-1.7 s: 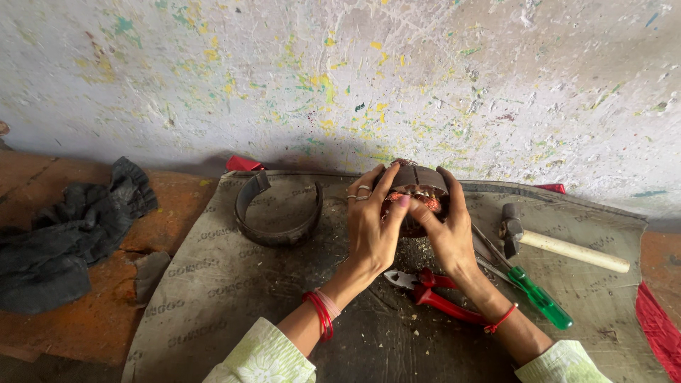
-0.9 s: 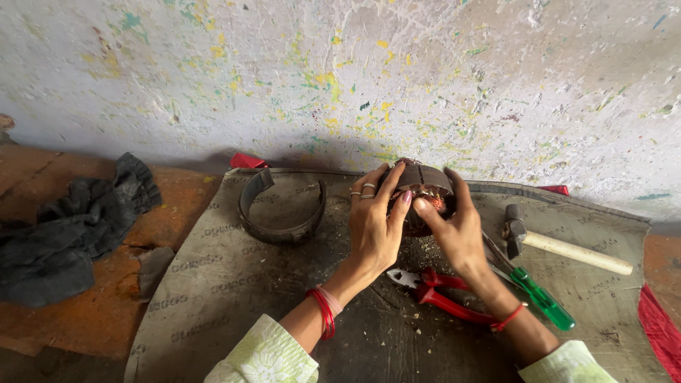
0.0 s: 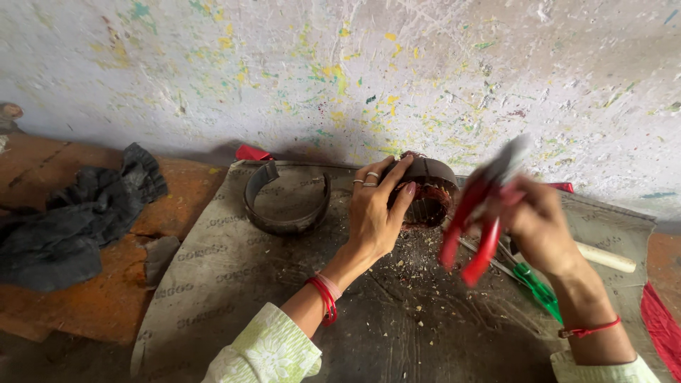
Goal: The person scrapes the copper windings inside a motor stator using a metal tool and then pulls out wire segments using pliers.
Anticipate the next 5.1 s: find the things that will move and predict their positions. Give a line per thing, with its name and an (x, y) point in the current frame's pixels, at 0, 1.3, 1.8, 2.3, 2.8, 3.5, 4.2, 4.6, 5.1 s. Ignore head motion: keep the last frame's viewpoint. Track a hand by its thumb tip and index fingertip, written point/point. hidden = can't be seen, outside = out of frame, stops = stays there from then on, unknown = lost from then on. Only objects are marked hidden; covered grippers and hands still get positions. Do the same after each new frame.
red-handled pliers: (485, 200) (493, 164) (521, 153) (489, 165) (548, 150) (518, 171) (536, 167) (490, 179) (471, 266)
right hand: (486, 213)/(482, 195) (470, 159)/(484, 137) (492, 143)/(502, 132) (480, 147)/(487, 130) (511, 135)/(529, 122) (490, 159)/(503, 146) (506, 152)/(514, 144) (468, 166)/(491, 144) (461, 225)/(435, 237)

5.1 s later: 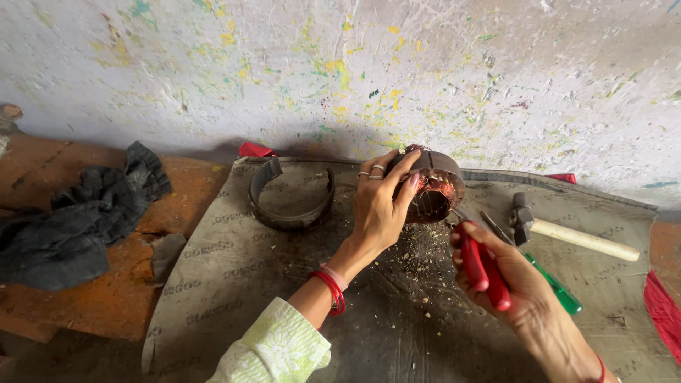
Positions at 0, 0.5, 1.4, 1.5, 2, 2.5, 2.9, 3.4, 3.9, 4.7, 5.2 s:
red-handled pliers: (476, 257) (466, 242) (457, 238) (457, 239) (457, 239) (462, 241) (460, 243) (456, 244) (483, 251) (461, 250) (457, 243)
left hand: (415, 176)/(415, 152) (414, 176)/(413, 151) (419, 182)/(417, 156) (420, 182)/(416, 156) (421, 182)/(417, 156) (422, 184)/(419, 158) (423, 184)/(420, 157) (424, 185)/(422, 159) (419, 179)/(415, 154) (424, 195)/(416, 167) (424, 196)/(419, 169)
right hand: (465, 218)/(439, 229) (458, 262)/(442, 247) (449, 250)/(452, 254) (447, 251)/(451, 254) (447, 249)/(444, 255) (453, 270)/(455, 266) (443, 256)/(449, 267) (444, 274)/(445, 264) (492, 259)/(501, 251) (450, 261)/(464, 282) (445, 247)/(453, 267)

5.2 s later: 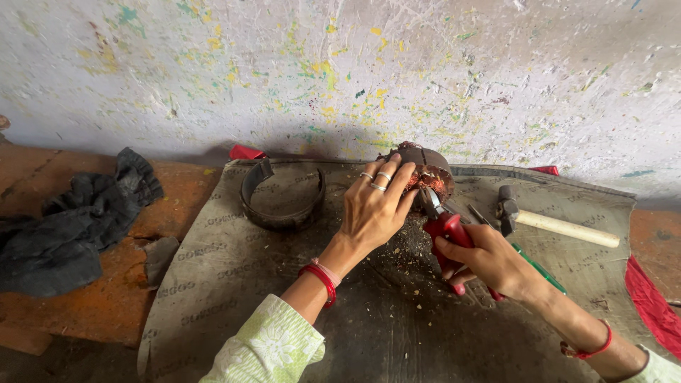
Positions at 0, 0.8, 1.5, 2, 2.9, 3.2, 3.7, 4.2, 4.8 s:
red-handled pliers: (448, 234) (455, 233) (458, 237) (461, 259) (446, 233) stops
left hand: (414, 189)/(408, 163) (419, 187)/(412, 165) (420, 193)/(412, 168) (426, 190)/(411, 168) (417, 186)/(417, 168) stops
right hand: (437, 238)/(445, 257) (456, 227)/(435, 230) (474, 245)/(436, 233) (474, 264)/(428, 259) (444, 239)/(433, 245) (448, 238)/(431, 242) (447, 236)/(430, 241) (435, 258)/(429, 250) (444, 267)/(436, 254)

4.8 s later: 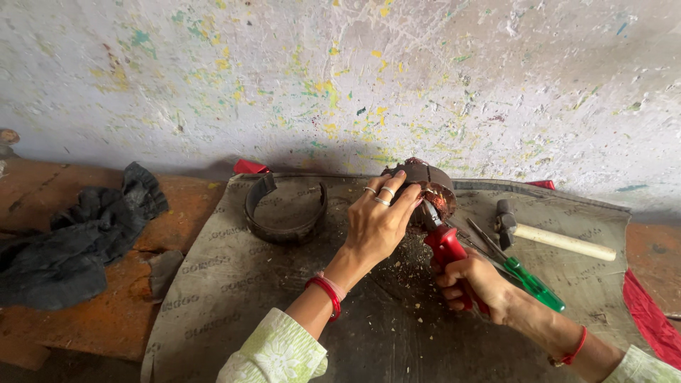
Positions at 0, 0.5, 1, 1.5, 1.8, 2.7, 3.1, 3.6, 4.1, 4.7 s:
red-handled pliers: (445, 245) (454, 230) (460, 233) (457, 241) (456, 242) (448, 243) (443, 243) (436, 242) stops
left hand: (417, 202)/(416, 187) (414, 199)/(414, 185) (422, 205)/(403, 164) (420, 199)/(401, 162) (418, 200)/(398, 161) stops
right hand: (445, 280)/(437, 267) (470, 246)/(470, 235) (449, 243)/(474, 238) (450, 255)/(461, 273) (448, 256)/(467, 278) (441, 250)/(446, 273) (434, 246)/(423, 253) (426, 243)/(420, 252) (417, 266)/(423, 264) (409, 269)/(418, 264)

